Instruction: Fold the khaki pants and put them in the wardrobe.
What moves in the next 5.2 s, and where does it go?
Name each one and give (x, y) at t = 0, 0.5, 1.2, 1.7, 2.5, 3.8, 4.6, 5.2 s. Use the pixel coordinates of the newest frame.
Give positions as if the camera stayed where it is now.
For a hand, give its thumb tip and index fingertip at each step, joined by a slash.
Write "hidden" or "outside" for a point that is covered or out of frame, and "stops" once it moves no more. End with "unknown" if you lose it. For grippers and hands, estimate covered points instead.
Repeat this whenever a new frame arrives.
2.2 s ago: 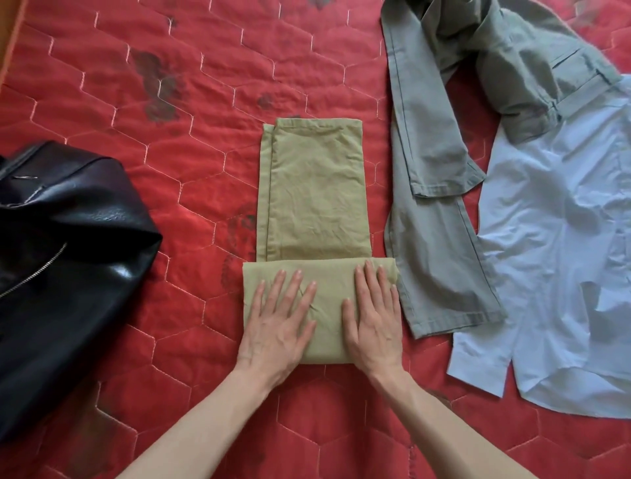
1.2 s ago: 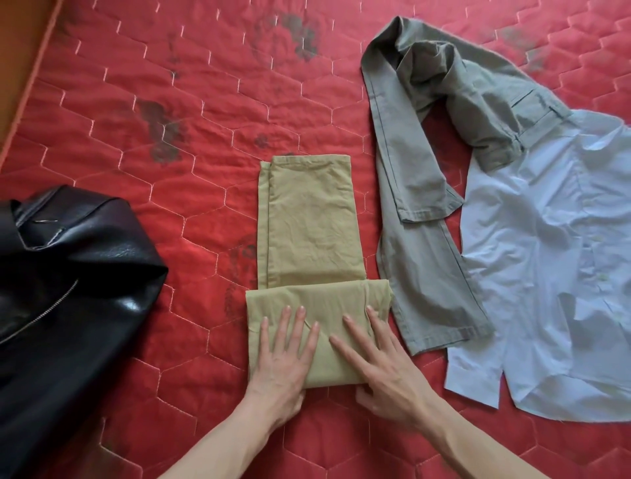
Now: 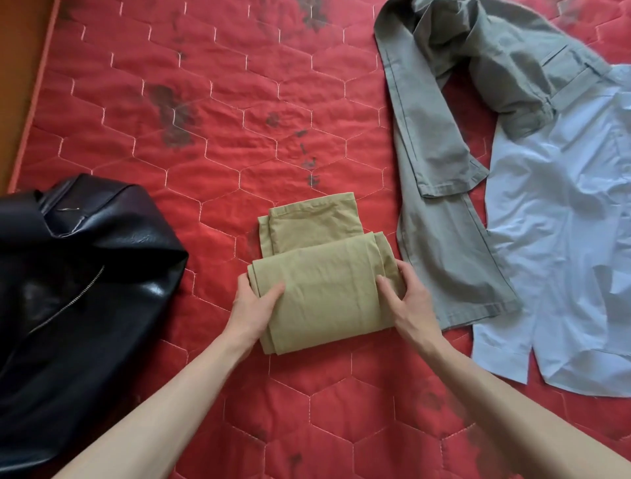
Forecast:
khaki pants: (323, 284) (320, 278) (325, 290) (312, 261) (305, 248) hidden hidden hidden
left hand: (287, 280)/(263, 274) (302, 358)/(311, 290) (290, 340)/(309, 296) (270, 274)/(256, 266) (281, 266)/(257, 276) unknown
right hand: (378, 279)/(383, 264) (362, 330)/(367, 272) (386, 333)/(372, 292) (351, 253)/(360, 234) (336, 245)/(364, 242) unknown

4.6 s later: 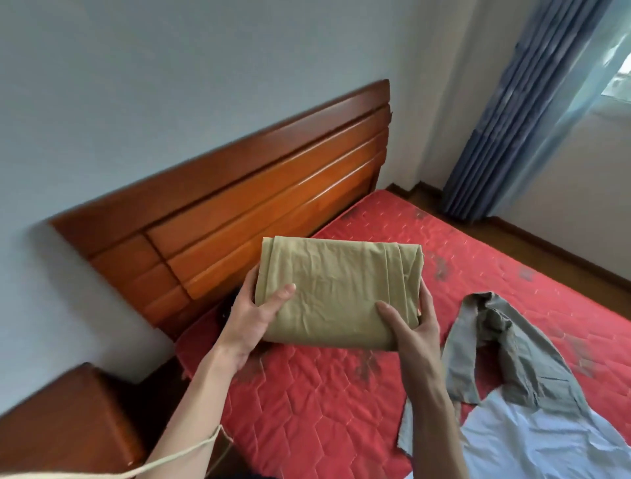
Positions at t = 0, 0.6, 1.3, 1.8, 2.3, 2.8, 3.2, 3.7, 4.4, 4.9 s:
khaki pants: (338, 292) (45, 297) outside hidden hidden hidden hidden hidden hidden hidden
left hand: (296, 285)/(278, 260) outside outside unknown
right hand: (376, 304)/(412, 271) (120, 281)/(154, 226) outside outside unknown

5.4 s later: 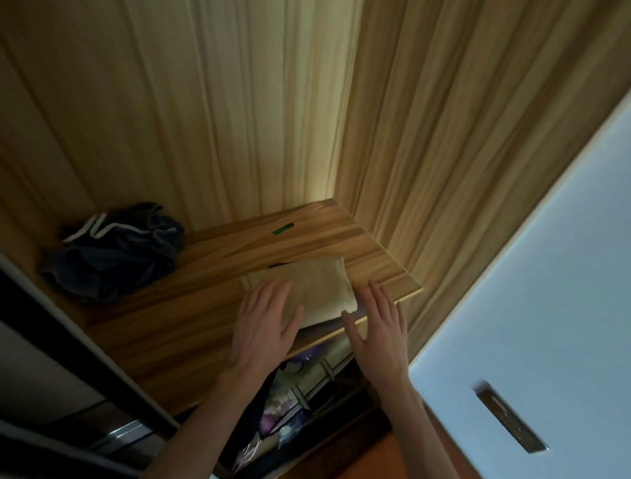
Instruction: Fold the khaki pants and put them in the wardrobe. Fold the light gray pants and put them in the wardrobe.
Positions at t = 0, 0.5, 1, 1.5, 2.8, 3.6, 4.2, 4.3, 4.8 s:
left hand: (298, 306)/(287, 285) (426, 400)/(422, 352) outside unknown
right hand: (347, 313)/(362, 286) (507, 452)/(549, 426) unknown

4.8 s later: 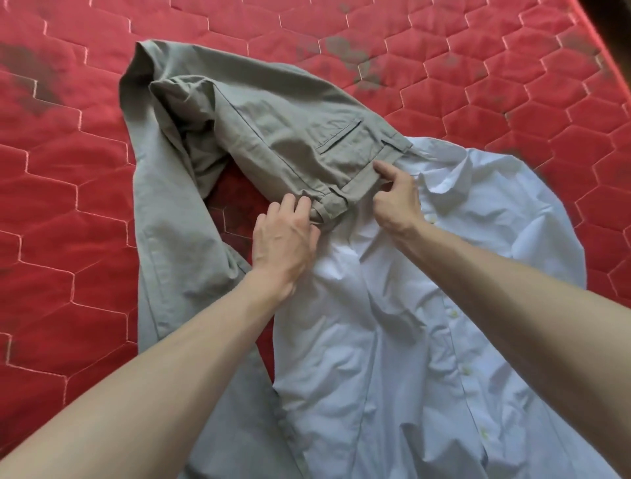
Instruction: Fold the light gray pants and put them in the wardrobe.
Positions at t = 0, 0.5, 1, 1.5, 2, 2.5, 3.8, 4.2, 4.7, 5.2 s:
light gray pants: (217, 148) (209, 237) outside hidden hidden hidden hidden hidden hidden hidden
left hand: (306, 226)/(301, 215) (220, 271)/(197, 294) unknown
right hand: (382, 204)/(375, 171) (375, 230)/(369, 218) unknown

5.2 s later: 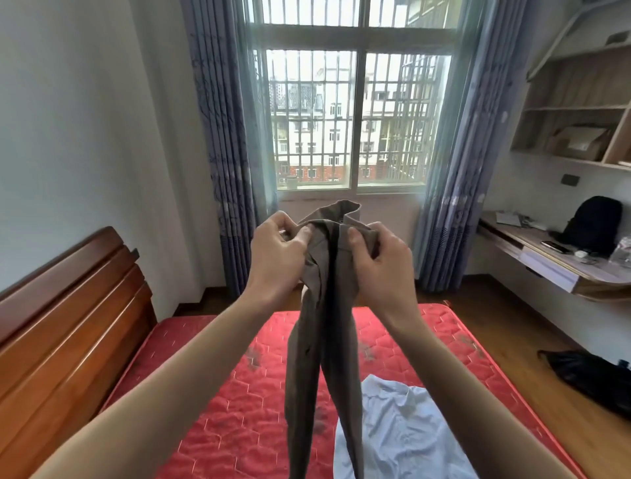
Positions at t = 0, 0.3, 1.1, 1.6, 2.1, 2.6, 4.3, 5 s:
light gray pants: (325, 341) (325, 358) (314, 373) (324, 378) (309, 357) (281, 270) outside outside
left hand: (309, 224)/(296, 241) (310, 225)/(297, 244) (285, 239)/(284, 236) (284, 273)/(276, 242) (256, 247)/(271, 229) (246, 157)/(254, 151) outside outside
right hand: (353, 230)/(357, 252) (329, 240)/(331, 253) (339, 261)/(341, 263) (327, 270)/(334, 258) (307, 252)/(307, 236) (287, 165)/(294, 159) outside outside

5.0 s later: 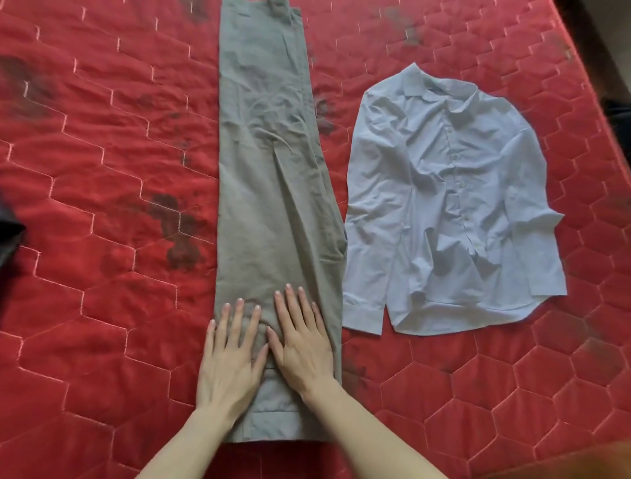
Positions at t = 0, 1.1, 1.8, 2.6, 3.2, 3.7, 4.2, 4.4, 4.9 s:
light gray pants: (279, 227) (279, 227) (281, 229) (279, 242) (280, 227) (277, 223) (277, 223) (278, 223) (278, 250)
left hand: (263, 345)/(253, 310) (203, 385)/(254, 347) (251, 403)/(271, 346) (236, 374)/(236, 360) (226, 330)/(233, 325) (283, 363)/(269, 304) (240, 384)/(258, 322) (249, 365)/(259, 334) (234, 409)/(260, 364)
right hand: (271, 326)/(282, 293) (330, 378)/(309, 343) (333, 375)/(308, 339) (326, 363)/(323, 344) (332, 310)/(338, 334) (294, 332)/(302, 291) (328, 378)/(311, 318) (335, 376)/(313, 316) (351, 391)/(350, 363)

